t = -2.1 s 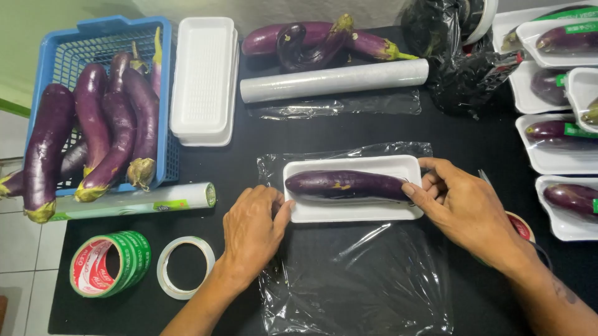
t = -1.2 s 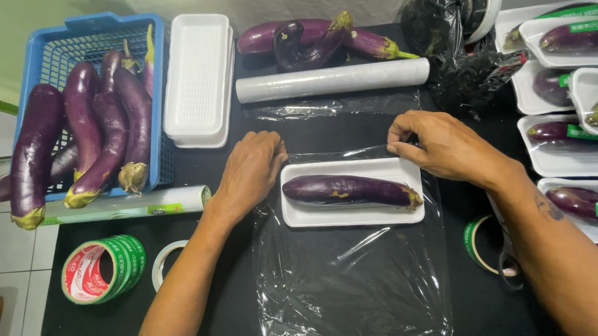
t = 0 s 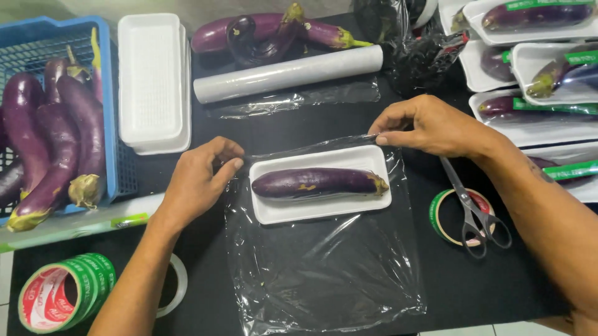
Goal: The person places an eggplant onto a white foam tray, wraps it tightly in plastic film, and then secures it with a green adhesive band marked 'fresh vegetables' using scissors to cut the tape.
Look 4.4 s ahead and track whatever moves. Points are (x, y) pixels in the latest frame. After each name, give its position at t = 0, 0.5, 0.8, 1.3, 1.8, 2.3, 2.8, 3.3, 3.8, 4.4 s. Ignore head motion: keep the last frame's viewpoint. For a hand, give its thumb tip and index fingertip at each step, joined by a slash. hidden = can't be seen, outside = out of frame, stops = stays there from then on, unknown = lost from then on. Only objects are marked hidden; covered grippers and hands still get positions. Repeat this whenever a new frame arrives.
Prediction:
left hand: (239, 161)/(241, 156) (233, 188)/(226, 197) (254, 202)/(246, 214) (259, 202)/(252, 214) (255, 202)/(248, 216) (255, 156)/(258, 141) (259, 150)/(260, 150) (254, 167)/(258, 168) (254, 178)/(257, 182) (241, 181)/(264, 174)
right hand: (378, 142)/(372, 139) (388, 140)/(382, 131) (387, 139)/(387, 144) (387, 137)/(388, 143) (388, 139)/(388, 142) (362, 137)/(355, 122) (351, 136)/(351, 139) (359, 155)/(360, 157) (358, 168)/(357, 167) (379, 181)/(371, 175)

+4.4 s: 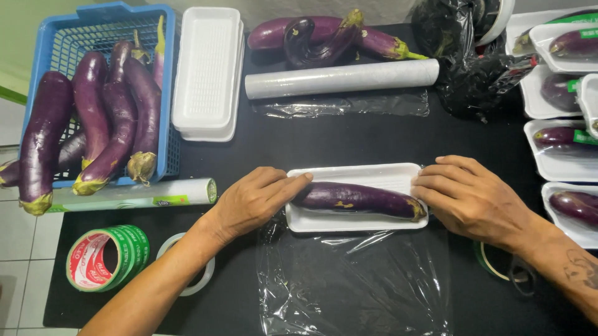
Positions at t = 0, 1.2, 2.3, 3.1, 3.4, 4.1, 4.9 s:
sheet of clear plastic film: (354, 257) (359, 255) (353, 243) (359, 253) (363, 216) (355, 169) (357, 168)
left hand: (283, 178)/(307, 175) (309, 171)/(304, 171) (287, 322)/(285, 308) (269, 330)/(268, 329) (254, 230)/(258, 228) (262, 126)/(274, 111) (394, 144)/(380, 147)
right hand: (421, 197)/(413, 191) (370, 169)/(374, 162) (485, 324)/(465, 308) outside/(472, 335) (530, 232)/(526, 232) (446, 129)/(449, 137) (452, 108)/(440, 105)

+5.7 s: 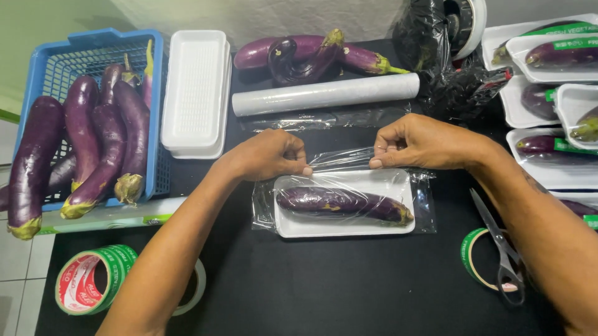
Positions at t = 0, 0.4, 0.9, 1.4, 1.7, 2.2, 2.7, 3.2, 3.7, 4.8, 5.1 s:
white foam tray with eggplant: (344, 203) (344, 202) (348, 191) (353, 227) (352, 235) stops
sheet of clear plastic film: (344, 192) (345, 191) (348, 186) (353, 224) (353, 232) stops
left hand: (310, 171)/(302, 169) (305, 162)/(300, 165) (304, 159)/(280, 161) (308, 229)/(278, 242) (309, 236)/(281, 246) (303, 235)/(282, 245) (312, 233)/(299, 237) (313, 243)/(289, 245) (304, 231)/(275, 236) (367, 274)/(383, 229) (370, 278)/(380, 212)
right hand: (372, 167)/(383, 170) (373, 161)/(385, 167) (396, 182)/(410, 176) (412, 247)/(424, 242) (417, 254)/(416, 245) (410, 253)/(407, 246) (406, 235)/(407, 240) (394, 244)/(418, 243) (393, 244)/(425, 241) (401, 233)/(420, 232) (442, 211)/(440, 204)

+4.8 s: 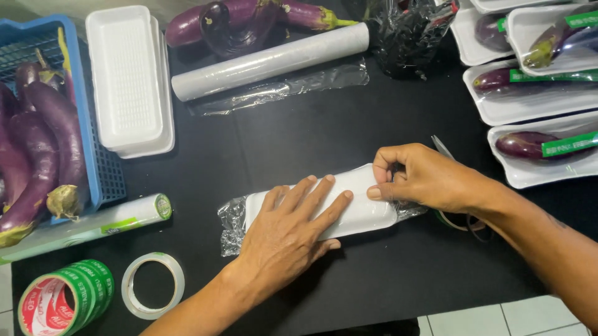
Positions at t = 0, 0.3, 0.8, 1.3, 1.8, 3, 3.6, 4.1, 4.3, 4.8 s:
white foam tray with eggplant: (320, 207) (321, 208) (328, 211) (322, 234) (319, 229) (322, 232) stops
sheet of clear plastic film: (320, 207) (321, 208) (328, 211) (322, 229) (318, 221) (321, 226) (321, 232) (323, 228) (322, 227) (319, 231)
left hand: (338, 241)/(346, 195) (343, 244)/(342, 178) (278, 200)/(347, 192) (273, 217)/(352, 208) (272, 208)/(348, 204) (277, 210)/(352, 209) stops
right hand: (368, 195)/(386, 190) (404, 165)/(402, 158) (410, 150)/(368, 156) (344, 141)/(330, 134) (353, 145)/(345, 140) (337, 142)/(347, 151) (323, 153)/(334, 161) (361, 120)/(337, 124) (351, 121)/(336, 121) (320, 141)/(323, 156)

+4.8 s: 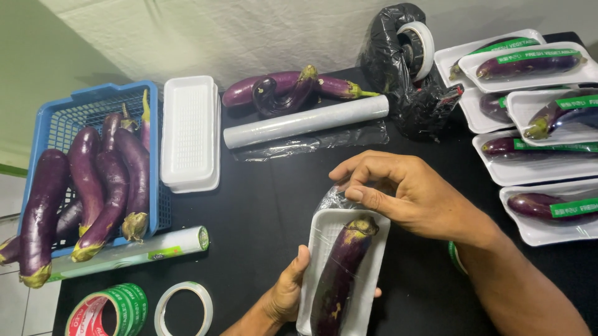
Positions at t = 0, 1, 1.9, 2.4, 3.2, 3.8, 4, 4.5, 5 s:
white foam tray with eggplant: (343, 273) (362, 292) (320, 290) (306, 276) (279, 247) (336, 244) (347, 306) (334, 284) (342, 287)
sheet of clear plastic film: (343, 268) (362, 285) (321, 288) (306, 278) (281, 251) (341, 246) (350, 305) (336, 275) (344, 283)
left hand: (302, 246)/(371, 253) (370, 325)/(357, 256) (333, 297)/(313, 239) (321, 276)/(297, 217) (281, 230)/(278, 223) (240, 215)/(321, 215) (296, 240)/(377, 284) (302, 275)/(372, 264) (312, 277)/(373, 262)
right hand: (348, 191)/(350, 203) (342, 205)/(361, 223) (313, 252)/(308, 236) (326, 198)/(303, 215) (309, 256)/(285, 255) (360, 231)/(344, 235) (365, 272)/(373, 278) (399, 205)/(383, 191) (357, 215)/(365, 221)

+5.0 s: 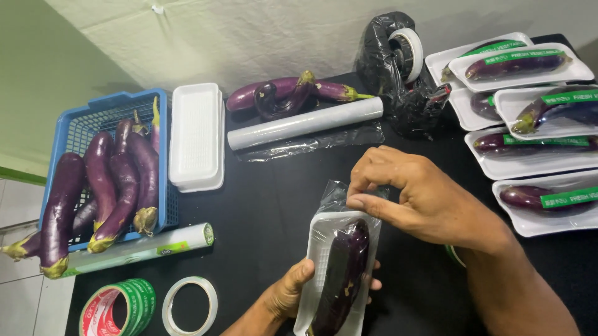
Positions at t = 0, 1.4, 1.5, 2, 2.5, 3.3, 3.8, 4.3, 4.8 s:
white foam tray with eggplant: (339, 274) (335, 275) (336, 276) (335, 283) (342, 289) (328, 281) (292, 258) (288, 256) (278, 231)
sheet of clear plastic film: (340, 267) (333, 269) (334, 269) (334, 276) (342, 282) (328, 281) (292, 258) (288, 256) (278, 231)
left hand: (310, 263)/(369, 252) (306, 261)/(368, 254) (321, 282)/(346, 241) (347, 303)/(351, 236) (352, 320)/(360, 257) (345, 291)/(324, 230) (299, 252)/(288, 216) (290, 242)/(285, 210) (249, 224)/(263, 202)
right hand: (349, 201)/(357, 207) (338, 192)/(337, 209) (335, 191)/(336, 205) (328, 198)/(334, 209) (319, 211)/(340, 224) (310, 234)/(327, 235) (311, 194)/(290, 209) (309, 195)/(302, 224) (293, 279)/(274, 265)

